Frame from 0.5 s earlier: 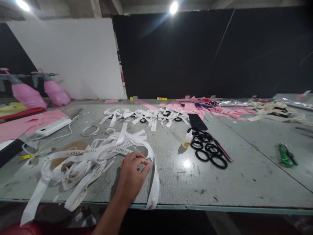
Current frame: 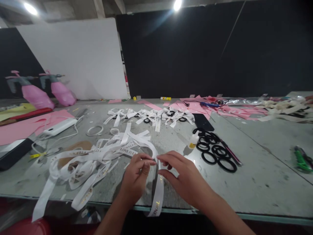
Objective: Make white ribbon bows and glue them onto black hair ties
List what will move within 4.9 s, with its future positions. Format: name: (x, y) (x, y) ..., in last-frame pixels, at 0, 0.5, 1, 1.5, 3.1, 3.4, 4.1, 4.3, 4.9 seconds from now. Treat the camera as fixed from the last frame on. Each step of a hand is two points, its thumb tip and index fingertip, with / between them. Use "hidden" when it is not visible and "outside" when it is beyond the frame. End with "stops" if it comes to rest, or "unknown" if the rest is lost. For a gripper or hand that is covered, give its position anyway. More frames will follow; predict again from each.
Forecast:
white printed ribbon strip: (156, 155) (156, 155) (156, 155) (156, 155) (156, 155) (156, 155) (166, 148) (176, 137) (176, 111)
left hand: (149, 162)/(156, 164) (150, 174)/(153, 177) (134, 161)/(156, 161) (150, 179)/(159, 158) (150, 158)/(152, 158) (146, 156)/(148, 157) (138, 154)/(142, 154) (133, 151)/(135, 150) (139, 131)/(129, 114)
right hand: (163, 169)/(157, 161) (152, 173)/(148, 177) (163, 165)/(159, 168) (162, 162)/(158, 162) unknown

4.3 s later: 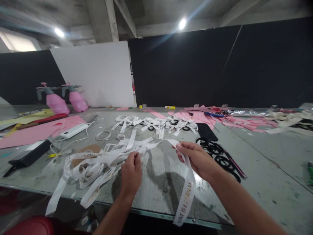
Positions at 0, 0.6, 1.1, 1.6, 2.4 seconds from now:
white printed ribbon strip: (176, 144) (176, 119) (192, 87) (179, 88) (177, 87)
left hand: (137, 156)/(139, 155) (144, 138)/(136, 122) (187, 107)/(195, 98) (180, 97)/(175, 111) (181, 105)/(177, 111)
right hand: (175, 145)/(176, 150) (179, 122)/(186, 129) (192, 93)/(189, 99) (181, 107)/(179, 104) (180, 99)/(185, 109)

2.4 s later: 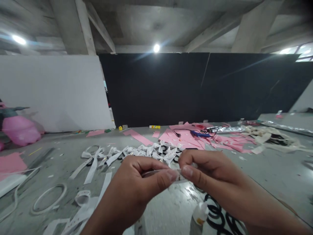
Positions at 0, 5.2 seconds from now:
right hand: (179, 165)/(189, 181) (184, 155)/(194, 172)

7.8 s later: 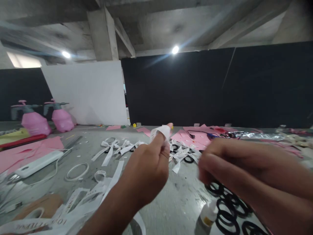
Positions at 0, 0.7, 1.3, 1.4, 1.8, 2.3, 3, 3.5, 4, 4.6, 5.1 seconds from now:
white printed ribbon strip: (163, 133) (175, 141) (190, 152) (193, 155) (174, 154) (171, 146) (162, 139) (163, 140) (171, 145) (168, 149) (170, 149)
left hand: (167, 148)/(171, 142) (180, 164)/(175, 152) (200, 178)/(191, 183) (201, 183)/(192, 188) (185, 154)/(188, 164) (181, 147)/(184, 164) (171, 140)/(172, 140) (171, 143)/(173, 141) (173, 143)/(172, 135) (173, 140)/(175, 144) (175, 140)/(175, 149)
right hand: (184, 156)/(189, 164) (187, 149)/(177, 135) (194, 133)/(189, 123) (198, 135)/(192, 125) (192, 142)/(186, 125) (177, 143)/(173, 156) (172, 144)/(175, 159) (173, 146)/(172, 160) (173, 138)/(177, 153) (171, 140)/(168, 138) (175, 136)/(172, 144)

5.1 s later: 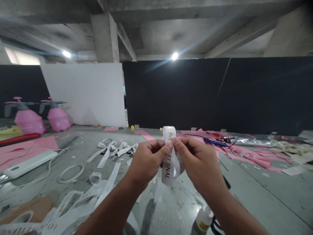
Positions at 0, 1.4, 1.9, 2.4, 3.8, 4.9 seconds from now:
white printed ribbon strip: (169, 151) (164, 149) (167, 150) (161, 150) (169, 151) (162, 148)
left hand: (174, 143)/(173, 152) (170, 147)/(165, 153) (172, 148)/(169, 154) (165, 143)/(163, 147) (172, 147)/(168, 155) (160, 143)/(157, 154)
right hand: (174, 139)/(170, 146) (169, 147)/(164, 142) (169, 143)/(164, 147) (167, 152)/(165, 145) (168, 145)/(175, 155) (173, 152)/(178, 163)

